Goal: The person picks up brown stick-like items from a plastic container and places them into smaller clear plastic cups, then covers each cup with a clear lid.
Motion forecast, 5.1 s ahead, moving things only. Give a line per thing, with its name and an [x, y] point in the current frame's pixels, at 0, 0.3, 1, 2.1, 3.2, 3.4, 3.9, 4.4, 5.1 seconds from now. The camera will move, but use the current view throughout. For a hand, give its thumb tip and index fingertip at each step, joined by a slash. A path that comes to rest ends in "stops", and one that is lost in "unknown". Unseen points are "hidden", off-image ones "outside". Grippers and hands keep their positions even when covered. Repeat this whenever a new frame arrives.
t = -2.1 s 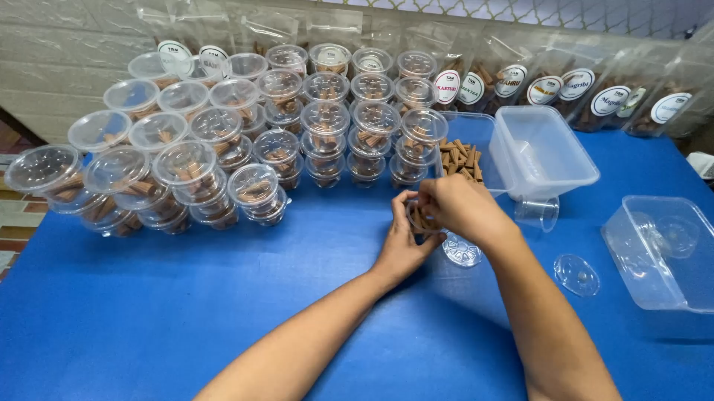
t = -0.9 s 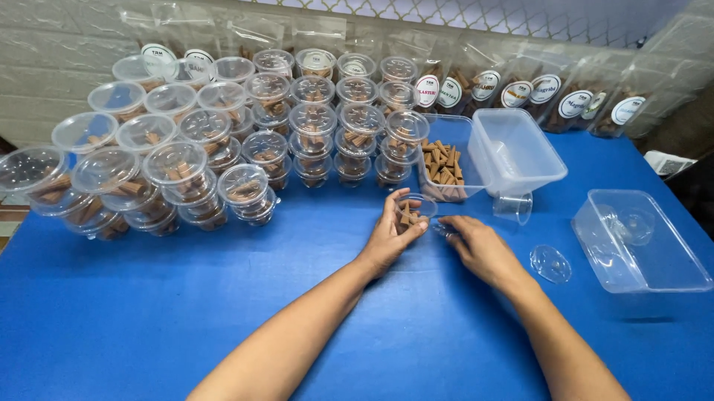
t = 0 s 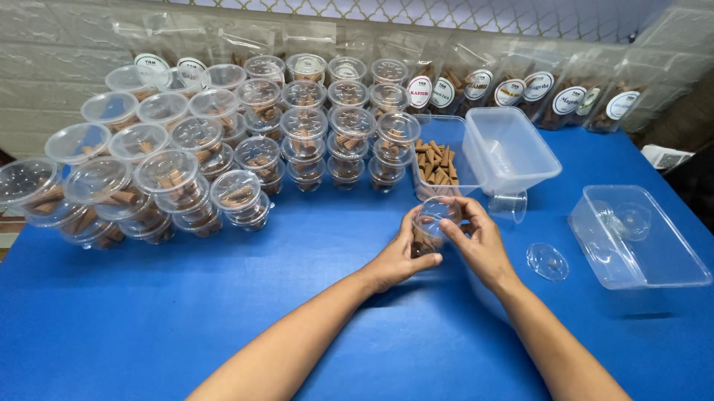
clear round cup lid: [438, 215] [430, 219] [428, 232] [416, 232] [418, 239] [418, 238] [424, 222] stops
left hand: [444, 259]/[423, 206] [434, 227]/[423, 208] [425, 232]/[420, 221] [410, 217]/[412, 214] [411, 213]/[417, 221] [414, 214]/[414, 222] [412, 211]/[408, 209] stops
right hand: [439, 222]/[442, 199] [432, 223]/[432, 203] [440, 220]/[430, 210] [431, 229]/[434, 225] [430, 224]/[429, 228] [430, 224]/[428, 228] [443, 216]/[441, 221] stops

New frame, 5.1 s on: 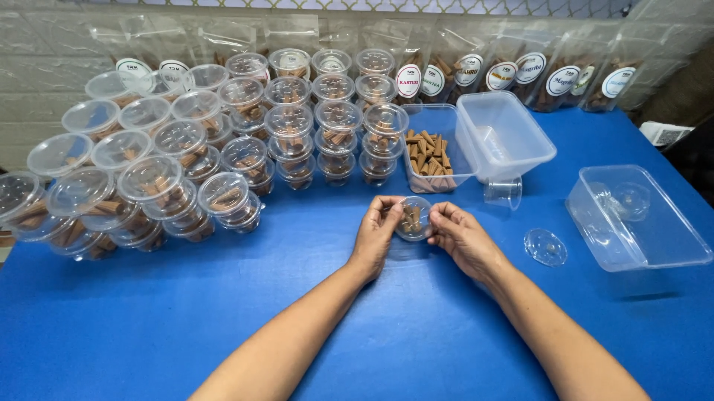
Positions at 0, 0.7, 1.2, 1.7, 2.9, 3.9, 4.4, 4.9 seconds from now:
small clear plastic cup of brown cones: [414, 219] [414, 212] [417, 214] [421, 217] [232, 145] stops
clear round cup lid: [414, 218] [413, 207] [418, 209] [421, 212] [228, 136] stops
left hand: [401, 203]/[402, 201] [403, 206]/[401, 187] [408, 209]/[405, 188] [402, 209]/[398, 193] [401, 201]/[408, 198] [398, 204]/[397, 197] [384, 198]/[384, 195] [372, 192]/[385, 189]
right hand: [430, 210]/[429, 213] [413, 229]/[419, 201] [406, 237]/[416, 193] [410, 234]/[418, 198] [215, 162]/[219, 136] [238, 133]/[239, 113] [284, 149]/[275, 136] [274, 138]/[271, 136]

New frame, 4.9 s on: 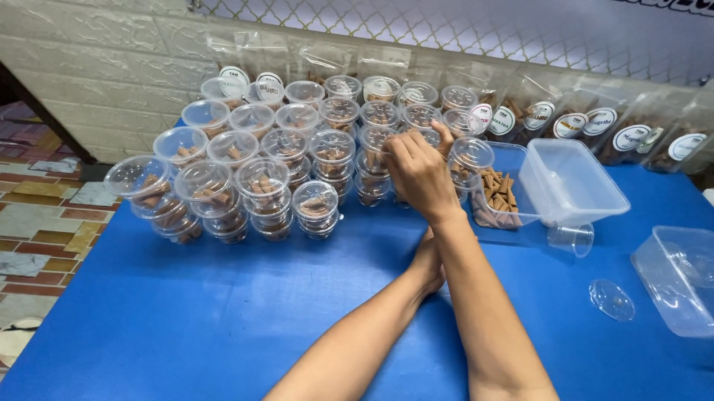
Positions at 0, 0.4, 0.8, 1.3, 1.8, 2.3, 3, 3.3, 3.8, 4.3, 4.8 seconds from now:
small clear plastic cup of brown cones: [377, 147] [395, 185] [475, 244] [473, 253] [470, 255] [459, 239] [462, 237] stops
clear round cup lid: [377, 137] [394, 175] [479, 237] [488, 244] [501, 247] [512, 264] [506, 268] stops
left hand: [446, 215]/[456, 214] [432, 214]/[453, 213] [458, 218]/[475, 218] [501, 274]/[487, 226] [502, 279]/[488, 229] [495, 259]/[464, 211] [487, 258]/[460, 213] stops
right hand: [385, 153]/[387, 151] [411, 192]/[413, 189] [497, 253]/[498, 250] [503, 259]/[501, 257] [517, 249]/[518, 250] [522, 244]/[524, 241] [547, 205]/[545, 202] [510, 193]/[515, 191] [496, 203]/[498, 196] [490, 207]/[490, 198] [503, 200]/[505, 195]

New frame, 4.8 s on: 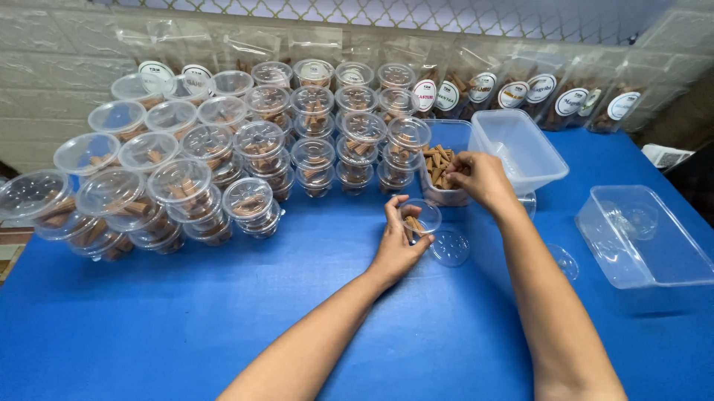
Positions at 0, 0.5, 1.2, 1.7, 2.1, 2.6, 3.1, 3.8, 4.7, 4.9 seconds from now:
small bunch of brown cones: [450, 174] [434, 186] [411, 211] [409, 214] [417, 218] [416, 220] stops
right hand: [447, 180]/[449, 174] [432, 178]/[435, 170] [411, 209]/[413, 205] [413, 209]/[411, 204] [426, 212]/[418, 204] [416, 224]/[409, 216] [418, 218]/[414, 217] [426, 212]/[424, 210] [417, 221]/[413, 227] [418, 220]/[413, 225]

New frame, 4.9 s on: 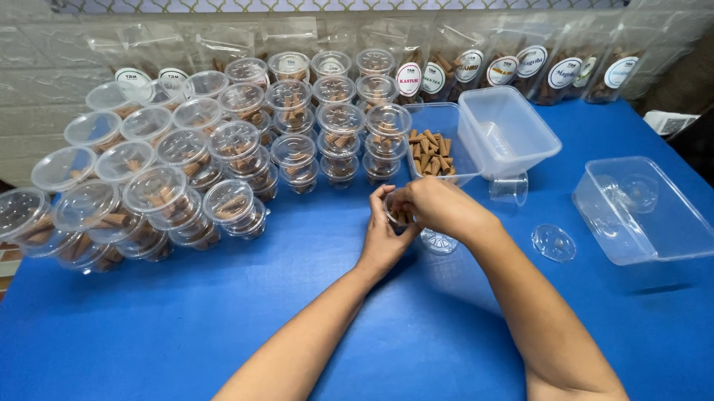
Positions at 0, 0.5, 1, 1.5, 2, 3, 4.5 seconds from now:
small clear plastic cup of brown cones: [399, 211] [399, 213] [402, 216] [412, 218] [431, 238] [426, 237] [421, 228]
clear round cup lid: [438, 237] [436, 236] [436, 232] [462, 209] [433, 231] [426, 233] [422, 223]
left hand: [425, 225]/[394, 189] [418, 225]/[387, 193] [420, 229]/[392, 194] [429, 237]/[408, 198] [458, 277]/[430, 213] [423, 225]/[424, 212] [409, 215]/[420, 201]
right hand: [404, 209]/[400, 214] [435, 219]/[431, 213] [428, 256]/[428, 235] [487, 199]/[473, 195] [448, 215]/[444, 214] [444, 219]/[437, 215] [436, 222]/[436, 214]

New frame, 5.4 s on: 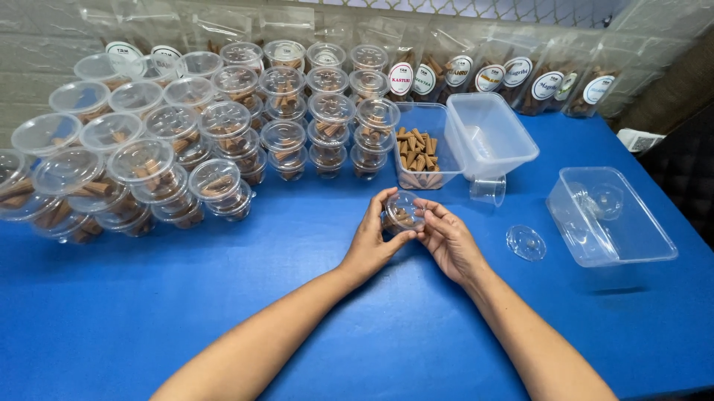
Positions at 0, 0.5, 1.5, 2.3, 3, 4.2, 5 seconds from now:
small clear plastic cup of brown cones: [400, 216] [368, 225] [273, 207] [278, 206] [291, 163] [290, 145] [289, 146]
clear round cup lid: [404, 209] [369, 220] [272, 200] [275, 200] [291, 155] [290, 138] [288, 137]
lidded clear plastic cup of brown cones: [284, 141] [284, 141] [277, 142] [318, 182] [364, 235] [365, 235] [370, 229]
left hand: [415, 233]/[395, 187] [376, 242]/[362, 200] [299, 213]/[264, 188] [301, 214]/[264, 189] [307, 173]/[276, 149] [294, 165]/[267, 140] [339, 208]/[324, 195]
right hand: [426, 211]/[417, 201] [388, 218]/[381, 209] [287, 152]/[277, 148] [327, 193]/[314, 191] [372, 252]/[364, 251] [371, 257]/[364, 252] [375, 246]/[371, 244]

